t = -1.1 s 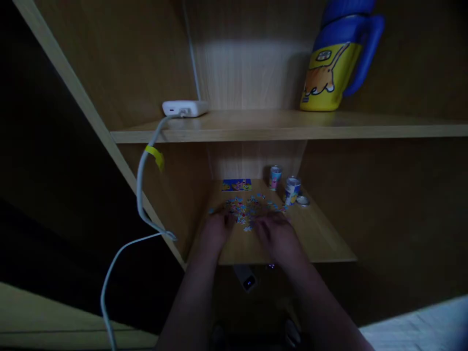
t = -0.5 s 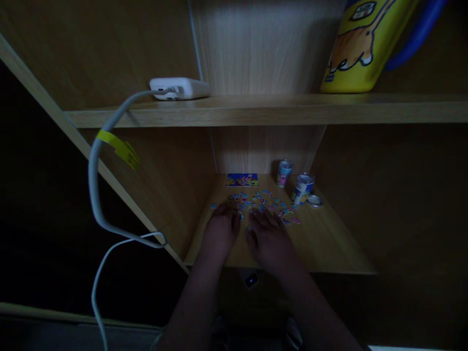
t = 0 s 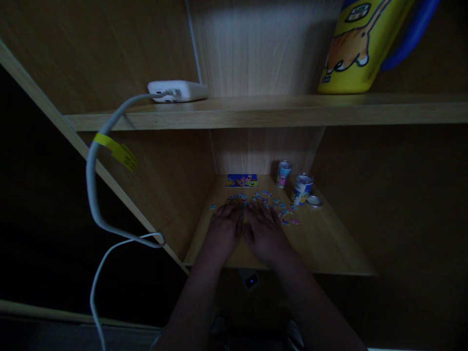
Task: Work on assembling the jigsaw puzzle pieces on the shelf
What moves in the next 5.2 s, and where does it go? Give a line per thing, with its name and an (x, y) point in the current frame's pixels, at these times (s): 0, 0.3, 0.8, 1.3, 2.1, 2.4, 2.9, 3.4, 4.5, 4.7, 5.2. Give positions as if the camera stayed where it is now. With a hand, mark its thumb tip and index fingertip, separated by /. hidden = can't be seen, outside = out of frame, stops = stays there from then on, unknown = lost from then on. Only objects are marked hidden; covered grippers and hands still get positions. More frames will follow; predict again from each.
small pink-purple jigsaw piece: hidden hidden hidden hidden hidden hidden (248, 220) (240, 224) (238, 225) stops
left hand: (240, 219)/(245, 211) (237, 220)/(240, 204) (239, 222)/(244, 203) (235, 218)/(238, 205) (248, 219)/(249, 204) (245, 218)/(247, 205) (224, 220)/(233, 212) (232, 223)/(237, 220) (233, 223)/(239, 223) (233, 223)/(238, 225) (236, 224)/(239, 227)
right hand: (246, 227)/(245, 210) (244, 227)/(242, 209) (244, 225)/(245, 209) (245, 230)/(239, 219) (251, 223)/(248, 219) (256, 222)/(254, 221) (258, 225)/(251, 219) (250, 230)/(241, 229) (242, 232)/(243, 232) stops

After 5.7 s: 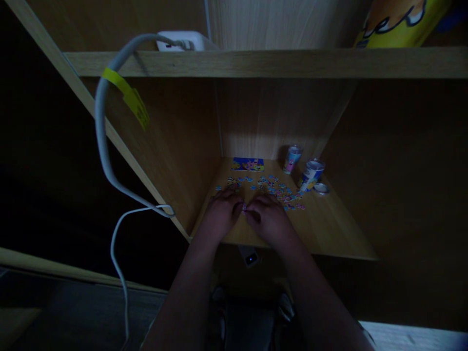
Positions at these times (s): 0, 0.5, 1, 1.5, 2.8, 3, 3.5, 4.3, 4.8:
left hand: (240, 206)/(244, 206) (237, 207)/(247, 208) (239, 209)/(247, 212) (239, 208)/(247, 210) (239, 209)/(248, 213) (240, 210)/(249, 213) (242, 213)/(248, 217) (243, 212)/(246, 212) (248, 214)/(246, 205)
right hand: (248, 213)/(246, 215) (249, 214)/(247, 215) (249, 213)/(247, 213) (249, 213)/(248, 211) (248, 213)/(248, 214) (249, 213)/(249, 214) (248, 212)/(251, 212) (255, 207)/(256, 207) (254, 209)/(255, 208)

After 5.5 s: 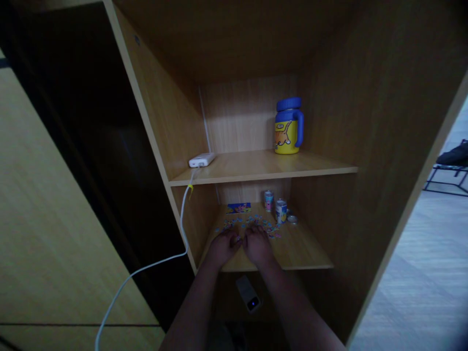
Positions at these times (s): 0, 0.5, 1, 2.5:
small pink-purple jigsaw piece: (240, 239) (238, 238) (242, 237) (251, 242)
left hand: (240, 241)/(239, 239) (240, 242)/(240, 242) (243, 240)/(241, 240) (251, 246)/(253, 243)
right hand: (247, 237)/(247, 235) (256, 232)/(257, 234) (280, 235)/(282, 239) (267, 234)/(267, 236)

